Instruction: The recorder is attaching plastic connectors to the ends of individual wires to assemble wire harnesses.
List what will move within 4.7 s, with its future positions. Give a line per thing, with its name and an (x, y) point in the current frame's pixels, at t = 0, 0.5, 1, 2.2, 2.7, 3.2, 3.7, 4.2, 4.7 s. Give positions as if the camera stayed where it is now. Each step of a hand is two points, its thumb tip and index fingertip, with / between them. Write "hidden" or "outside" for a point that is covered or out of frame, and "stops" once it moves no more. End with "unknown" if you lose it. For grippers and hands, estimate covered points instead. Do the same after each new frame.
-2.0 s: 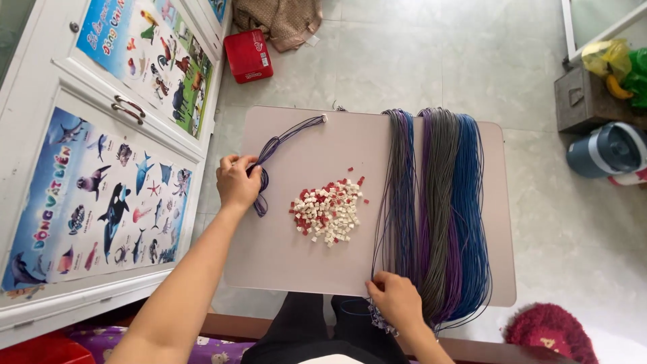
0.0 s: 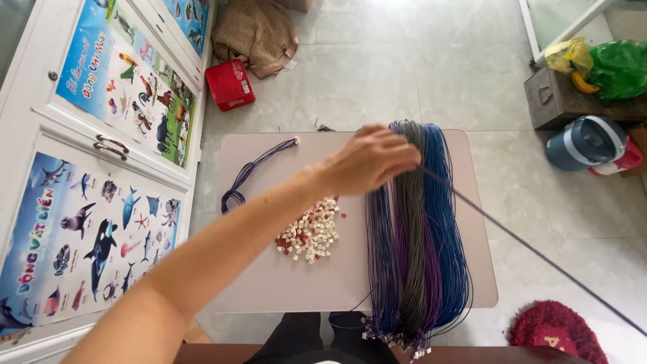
blue-purple wire harness with white connectors: (495, 224) (361, 202) (291, 309) (345, 238) (357, 240) (367, 242) (367, 245) (367, 243) (372, 247)
left hand: (413, 168)/(416, 166) (218, 47)/(222, 48) (38, 229)/(61, 232) (339, 248)/(330, 253) (354, 250)/(345, 256) (361, 249)/(356, 261) (364, 254)/(356, 247) stops

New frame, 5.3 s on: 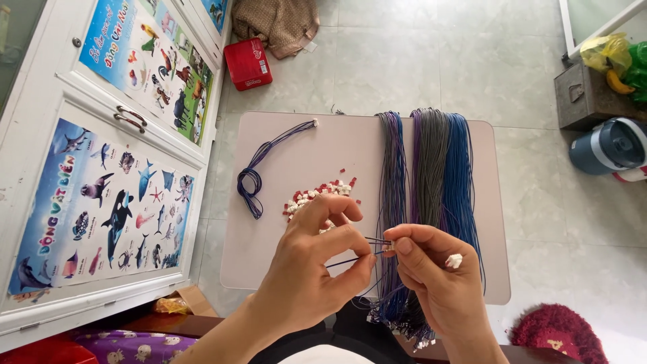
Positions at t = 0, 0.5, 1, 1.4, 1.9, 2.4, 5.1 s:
blue-purple wire harness with white connectors: (374, 246) (366, 252) (372, 245) (374, 226) (364, 228) (369, 225) (253, 285)
small red connector clip: (358, 201) (358, 201) (375, 202) (385, 202) (377, 210) (376, 223) hidden
left hand: (368, 263)/(361, 256) (371, 263)/(361, 259) (364, 195)/(357, 192) (383, 197)/(380, 199) (374, 213)/(376, 208) (373, 227)/(372, 221) outside
right hand: (406, 242)/(392, 232) (391, 249)/(378, 239) (404, 226)/(395, 227) (396, 207)/(388, 207) (388, 208)/(380, 207) (391, 218)/(379, 223) (485, 138)/(472, 165)

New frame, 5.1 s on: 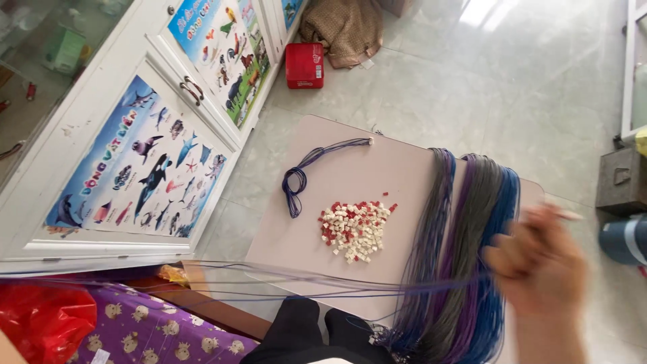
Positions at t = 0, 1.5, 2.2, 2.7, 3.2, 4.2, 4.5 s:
blue-purple wire harness with white connectors: (293, 281) (387, 286) (461, 271) (420, 298) (399, 300) (314, 166) (316, 170)
left hand: outside/(4, 226) (387, 309)/(392, 266) (336, 274)/(329, 270) (400, 257)/(403, 233) (387, 281)/(389, 271) (297, 157)/(300, 156) (300, 178)/(298, 160)
right hand: (558, 206)/(539, 229) (379, 283)/(377, 281) (529, 287)/(516, 311) (425, 299)/(403, 322) (410, 283)/(403, 298) (413, 314)/(420, 326) (386, 336)/(394, 350)

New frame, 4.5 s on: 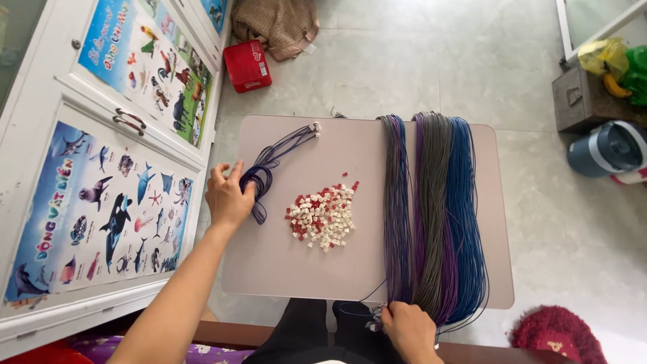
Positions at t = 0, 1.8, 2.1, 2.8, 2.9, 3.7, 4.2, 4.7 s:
blue-purple wire harness with white connectors: hidden (557, 283) (363, 221) (335, 301) (333, 309) (364, 259) (379, 261) (380, 266)
left hand: (256, 183)/(248, 165) (456, 225)/(453, 222) (180, 69)/(182, 63) unknown

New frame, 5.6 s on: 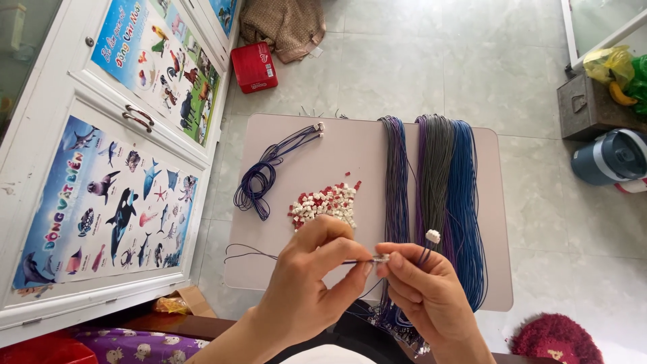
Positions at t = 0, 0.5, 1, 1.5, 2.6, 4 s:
blue-purple wire harness with white connectors: (368, 261) (373, 260) (371, 264) (375, 260) (353, 297) (373, 250)
small red connector clip: (348, 173) (348, 173) (348, 173) (348, 173) hidden (375, 234)
left hand: (364, 264)/(361, 258) (365, 269)/(356, 266) (367, 268)/(357, 268) (364, 268)/(365, 256) (346, 173)/(347, 171) (373, 241)/(376, 233)
right hand: (397, 255)/(380, 249) (398, 256)/(382, 250) (391, 255)/(372, 256) (401, 259)/(388, 248) (383, 280)/(372, 281) (389, 237)/(379, 236)

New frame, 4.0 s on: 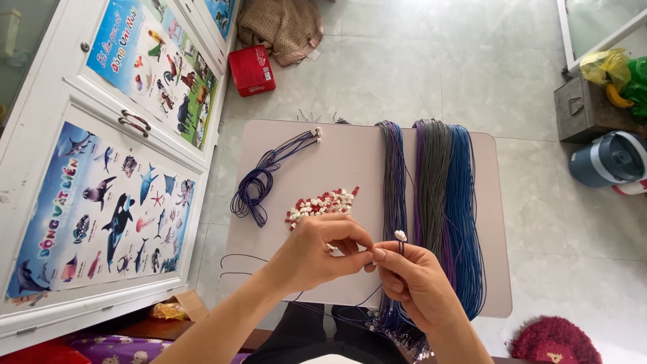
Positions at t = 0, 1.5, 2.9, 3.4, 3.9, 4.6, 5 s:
blue-purple wire harness with white connectors: (369, 263) (372, 268) (392, 356) (303, 344) (213, 321) (330, 274) (336, 263)
left hand: (368, 256)/(371, 247) (368, 266)/(371, 264) (360, 350)/(356, 358) (204, 311)/(203, 324) outside (348, 288)/(351, 310) (345, 285)/(359, 278)
right hand: (384, 249)/(375, 248) (390, 265)/(377, 262) unknown

